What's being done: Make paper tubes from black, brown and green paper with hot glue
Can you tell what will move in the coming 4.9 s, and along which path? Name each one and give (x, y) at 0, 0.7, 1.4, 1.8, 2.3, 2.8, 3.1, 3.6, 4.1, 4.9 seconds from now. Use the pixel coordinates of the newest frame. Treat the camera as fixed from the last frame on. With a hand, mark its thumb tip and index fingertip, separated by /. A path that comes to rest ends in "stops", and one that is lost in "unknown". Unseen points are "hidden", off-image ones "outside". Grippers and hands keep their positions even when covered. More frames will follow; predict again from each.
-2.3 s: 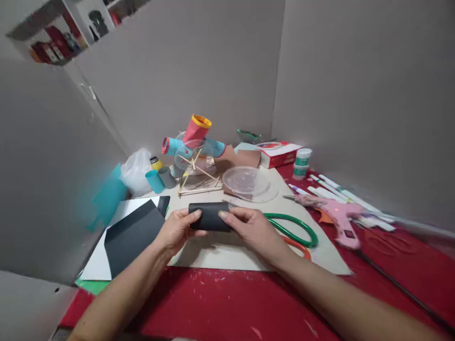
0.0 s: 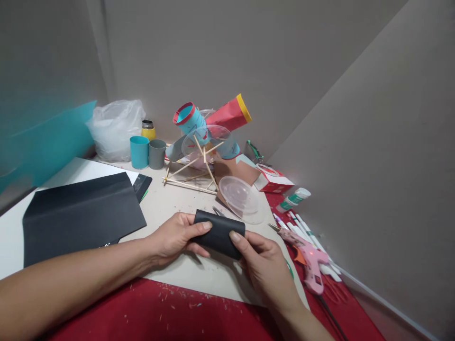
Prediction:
small curled black paper piece: (220, 233) (218, 232) (216, 220) (205, 221) (239, 210) (235, 218) (236, 220) (233, 219) stops
left hand: (217, 227)/(222, 233) (218, 229)/(222, 227) (214, 230)/(201, 242) (200, 227)/(192, 233) (248, 209)/(239, 207) (239, 221)/(233, 214) (233, 211)/(233, 211) stops
right hand: (230, 235)/(229, 249) (233, 232)/(230, 246) (284, 220)/(262, 224) (276, 221)/(260, 236) (271, 216)/(254, 233) (248, 221)/(240, 226) (246, 222)/(239, 222) (244, 223)/(240, 225) (248, 221)/(247, 238) (245, 221)/(236, 222)

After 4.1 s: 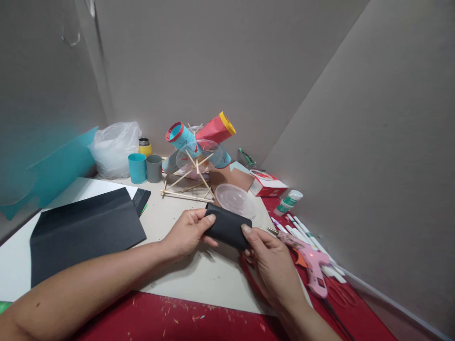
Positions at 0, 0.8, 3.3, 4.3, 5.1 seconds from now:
left hand: (224, 217)/(229, 224) (225, 219)/(228, 221) (223, 219)/(222, 219) (229, 228)/(231, 229) (227, 226)/(232, 228)
right hand: (242, 228)/(244, 245) (238, 228)/(231, 230) (302, 266)/(274, 266) (241, 230)/(232, 231) (239, 230)/(231, 225)

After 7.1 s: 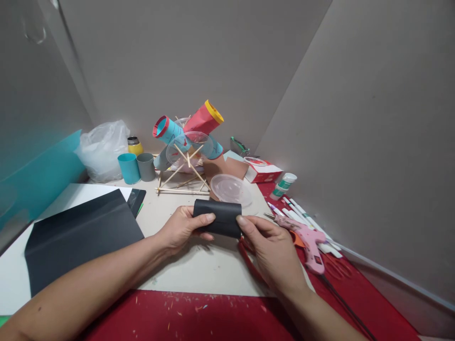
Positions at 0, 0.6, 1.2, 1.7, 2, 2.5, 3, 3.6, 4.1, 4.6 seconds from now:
small curled black paper piece: (218, 218) (214, 213) (217, 220) (225, 221) (225, 220) (226, 219) (222, 220) (218, 208) (214, 207) (219, 213)
left hand: (219, 218)/(220, 218) (212, 211)/(213, 210) (218, 219)/(221, 219) (217, 216)/(220, 218) (216, 214)/(219, 217) (216, 212)/(220, 215) (218, 216)/(222, 217) (209, 204)/(210, 204) (205, 202)/(199, 201) (207, 206)/(209, 206)
right hand: (237, 217)/(232, 223) (265, 214)/(258, 236) (228, 221)/(220, 219) (233, 217)/(224, 213) (232, 218)/(225, 215) (233, 218)/(226, 215) (230, 221)/(223, 217) (248, 214)/(241, 221) (278, 210)/(262, 230) (250, 211)/(237, 223)

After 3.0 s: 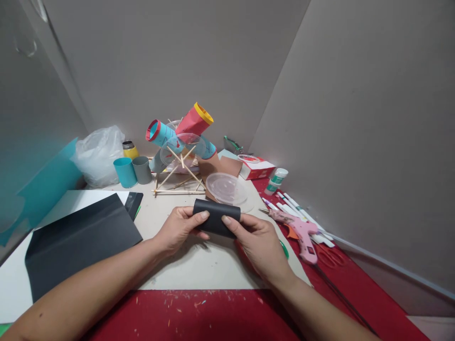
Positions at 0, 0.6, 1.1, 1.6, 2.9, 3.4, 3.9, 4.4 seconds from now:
small curled black paper piece: (216, 218) (212, 207) (208, 205) (213, 211) (212, 218) (212, 213) (215, 218) (217, 211)
left hand: (211, 214)/(216, 214) (203, 203)/(205, 203) (199, 201)/(194, 201) (201, 205)/(204, 205) (207, 214)/(211, 214) (202, 209)/(206, 208) (209, 217)/(213, 216) (203, 206)/(206, 207)
right hand: (223, 218)/(217, 215) (238, 210)/(233, 218) (265, 204)/(252, 225) (240, 207)/(229, 219) (223, 214)/(224, 233) (238, 209)/(228, 220) (222, 220)/(215, 222) (224, 215)/(218, 213)

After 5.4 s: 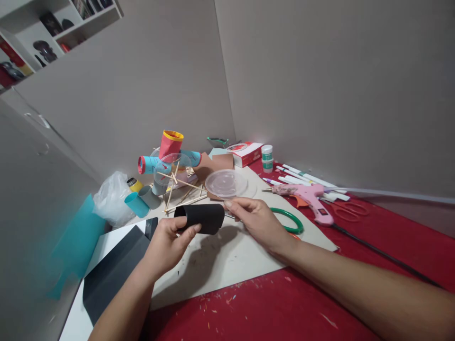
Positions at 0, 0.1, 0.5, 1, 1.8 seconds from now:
small curled black paper piece: (200, 218) (200, 218) (205, 219) (213, 214) (213, 222)
left hand: (201, 226)/(202, 237) (202, 229)/(203, 241) (204, 222)/(205, 227) (207, 222)/(207, 216) (210, 223)/(208, 223)
right hand: (224, 203)/(221, 214) (224, 203)/(221, 214) (217, 212)/(224, 223) (223, 204)/(224, 209) (244, 210)/(244, 211)

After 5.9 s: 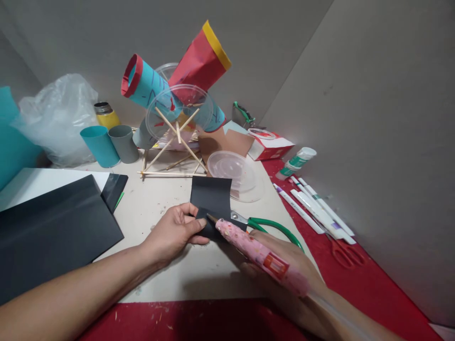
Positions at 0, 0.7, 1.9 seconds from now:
pink hot glue gun: (257, 252) (252, 250) (245, 253)
right hand: (234, 259)/(225, 239) (231, 255)/(228, 247) (229, 253)/(242, 261)

